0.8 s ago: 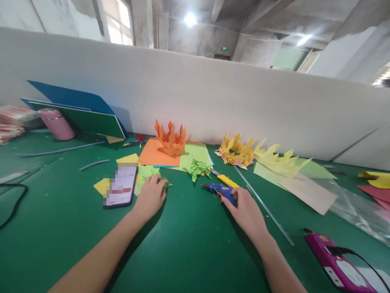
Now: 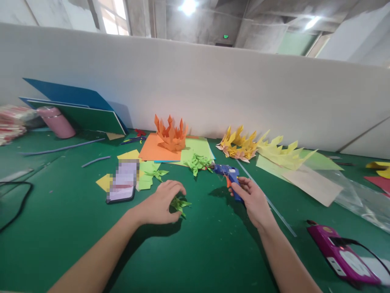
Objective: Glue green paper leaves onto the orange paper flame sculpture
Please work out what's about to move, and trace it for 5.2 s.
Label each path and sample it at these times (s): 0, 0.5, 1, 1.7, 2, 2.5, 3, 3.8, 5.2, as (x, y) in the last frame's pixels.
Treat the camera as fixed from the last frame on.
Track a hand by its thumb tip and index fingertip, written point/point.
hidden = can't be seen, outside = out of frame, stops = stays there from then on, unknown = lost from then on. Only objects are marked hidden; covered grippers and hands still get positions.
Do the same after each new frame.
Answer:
blue hot glue gun: (228, 173) (226, 173) (227, 174) (231, 188) (225, 194) (214, 198) (213, 197) (217, 195) (233, 181)
green folded paper leaf: (180, 205) (179, 206) (182, 205) (182, 192) (181, 188) (182, 190) (182, 191) (182, 190) (180, 183)
left hand: (178, 212)/(185, 199) (182, 203)/(175, 200) (177, 206)/(180, 206) (185, 186)/(184, 189) (182, 190)/(179, 185) (183, 193)/(182, 184) (183, 195)/(183, 185) (184, 195)/(183, 185) (183, 185)/(178, 176)
right hand: (231, 182)/(236, 179) (225, 182)/(225, 181) (222, 184)/(224, 191) (219, 199)/(217, 195) (215, 204)/(221, 208) (209, 206)/(214, 209) (209, 205)/(215, 210) (211, 203)/(216, 208) (232, 186)/(245, 188)

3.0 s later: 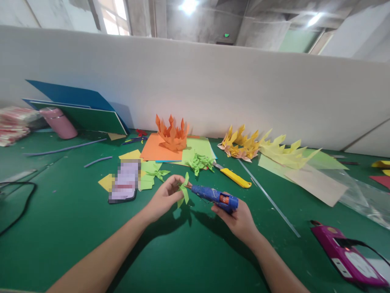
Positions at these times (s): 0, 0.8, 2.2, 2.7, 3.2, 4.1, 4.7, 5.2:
blue hot glue gun: (215, 197) (218, 195) (235, 180) (231, 185) (236, 186) stops
green folded paper leaf: (184, 190) (184, 189) (181, 183) (190, 192) (193, 197) (193, 202) (194, 204) (191, 206)
left hand: (185, 195)/(184, 184) (185, 195)/(184, 185) (185, 185)/(179, 176) (194, 198)/(192, 189) (196, 204)/(197, 196) (197, 209)/(195, 201) (189, 191)/(191, 191) (192, 210)/(196, 206)
right hand: (210, 205)/(217, 210) (213, 203)/(218, 208) (234, 185)/(247, 188) (228, 185)/(235, 189) (202, 205)/(198, 192) (200, 202)/(199, 205) (202, 203)/(201, 206) (198, 205)/(199, 210)

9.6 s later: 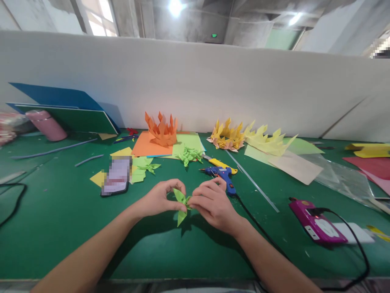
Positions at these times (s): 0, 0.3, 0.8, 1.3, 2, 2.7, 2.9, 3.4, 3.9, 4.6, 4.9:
blue hot glue gun: (222, 173) (222, 173) (222, 173) (222, 173) (222, 173) (219, 173) (220, 163) (209, 169) (206, 174) (206, 177) (205, 178)
green folded paper leaf: (183, 204) (182, 207) (182, 208) (184, 213) hidden hidden hidden hidden hidden hidden hidden
green folded paper leaf: (149, 167) (149, 167) (149, 167) (149, 167) (152, 167) (154, 172) (156, 174) (167, 177) (173, 178) (176, 178) (178, 180)
left hand: (189, 210)/(184, 197) (189, 213)/(184, 200) (187, 216)/(182, 201) (185, 197)/(183, 197) (157, 173)/(158, 169) (153, 175)/(151, 167) (154, 177)/(156, 172) (165, 179)/(167, 177) (175, 180)/(172, 174) (178, 180)/(175, 174) (179, 183)/(176, 176)
right hand: (190, 202)/(190, 206) (189, 204)/(190, 208) (190, 206)/(190, 206) (191, 201)/(192, 207) (210, 171)/(205, 164) (224, 180)/(224, 179) (219, 176)/(221, 170) (208, 178)/(208, 183) (202, 185)/(203, 186) (202, 188)/(203, 188) (202, 189)/(203, 190)

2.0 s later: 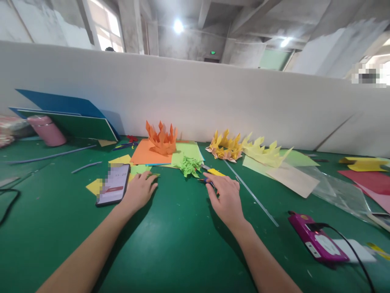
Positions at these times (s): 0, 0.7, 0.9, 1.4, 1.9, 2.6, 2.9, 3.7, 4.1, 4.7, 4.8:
blue hot glue gun: (209, 181) (218, 183) (219, 173) (209, 179) (205, 185) (206, 187) (205, 189) (209, 189) (210, 188) (213, 190) (217, 185)
green folded paper leaf: (151, 175) (153, 180) (155, 182) (167, 186) (172, 188) (177, 188) (178, 190) stops
left hand: (156, 182)/(157, 177) (152, 184)/(150, 175) (153, 185)/(155, 181) (164, 188)/(166, 187) (174, 189)/(172, 183) (178, 190)/(174, 184) (179, 193)/(175, 186) stops
right hand: (210, 181)/(204, 174) (223, 191)/(223, 190) (218, 187)/(220, 180) (207, 188)/(207, 193) (202, 196)/(203, 196) (202, 198)/(202, 199) (201, 200)/(203, 201) (205, 198)/(214, 206) (207, 197)/(214, 204) (208, 199)/(214, 204) (211, 194)/(217, 195)

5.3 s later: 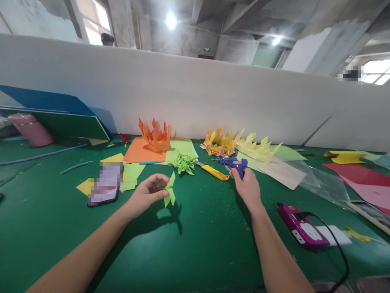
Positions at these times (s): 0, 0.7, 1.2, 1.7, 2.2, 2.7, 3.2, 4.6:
blue hot glue gun: (234, 164) (215, 177) (215, 180) (216, 180) (217, 170) stops
green folded paper leaf: (170, 190) (172, 194) (172, 194) (172, 195) (173, 195) (178, 198) (178, 198) (178, 204)
yellow utility knife: (213, 172) (213, 172) (213, 168) (212, 168) (210, 160) stops
pile of green paper leaves: (183, 163) (183, 163) (181, 173) (181, 175) stops
left hand: (171, 193)/(167, 183) (173, 197)/(169, 188) (172, 196)/(169, 188) (173, 198)/(170, 188) (174, 199)/(171, 189) (178, 202)/(178, 191) (176, 201)/(177, 192) (182, 199)/(177, 187)
right hand: (233, 169)/(235, 173) (217, 180)/(220, 189) (219, 180)/(223, 190) (221, 190)/(223, 186) (224, 176)/(224, 175) (180, 206)/(176, 186) (184, 202)/(181, 196) (184, 199)/(185, 204)

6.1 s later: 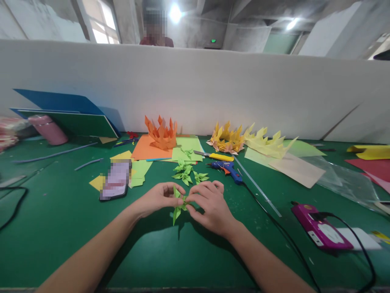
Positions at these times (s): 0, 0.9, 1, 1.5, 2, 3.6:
green folded paper leaf: (180, 205) (183, 208) (183, 208) (184, 208) (191, 206) (179, 204)
left hand: (185, 202)/(184, 195) (187, 209)/(187, 197) (186, 209)/(187, 197) (177, 178)/(181, 190) (171, 174)/(170, 176) (183, 187)/(183, 177)
right hand: (188, 202)/(187, 204) (189, 198)/(188, 204) (188, 198)/(187, 204) (190, 196)/(190, 203) (195, 193)/(196, 200) unknown

